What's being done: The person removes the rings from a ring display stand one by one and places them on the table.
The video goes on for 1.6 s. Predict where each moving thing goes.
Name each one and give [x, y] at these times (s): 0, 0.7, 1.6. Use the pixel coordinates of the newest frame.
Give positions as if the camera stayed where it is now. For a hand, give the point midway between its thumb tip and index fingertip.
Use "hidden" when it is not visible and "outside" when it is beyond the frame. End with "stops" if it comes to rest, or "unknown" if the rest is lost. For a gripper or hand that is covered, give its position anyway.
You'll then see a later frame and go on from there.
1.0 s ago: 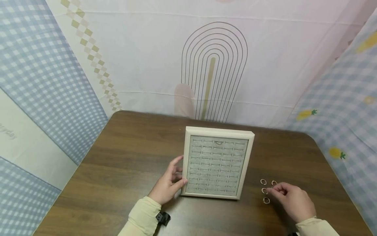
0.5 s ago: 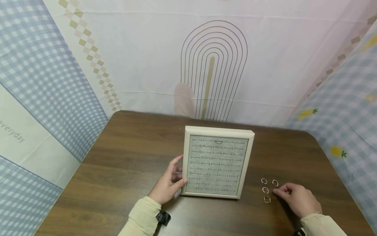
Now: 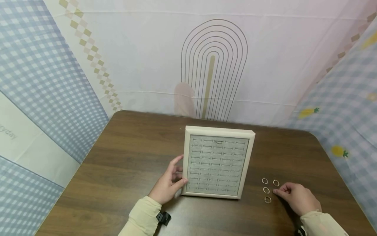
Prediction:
right hand: [276, 191] [274, 186] [240, 156]

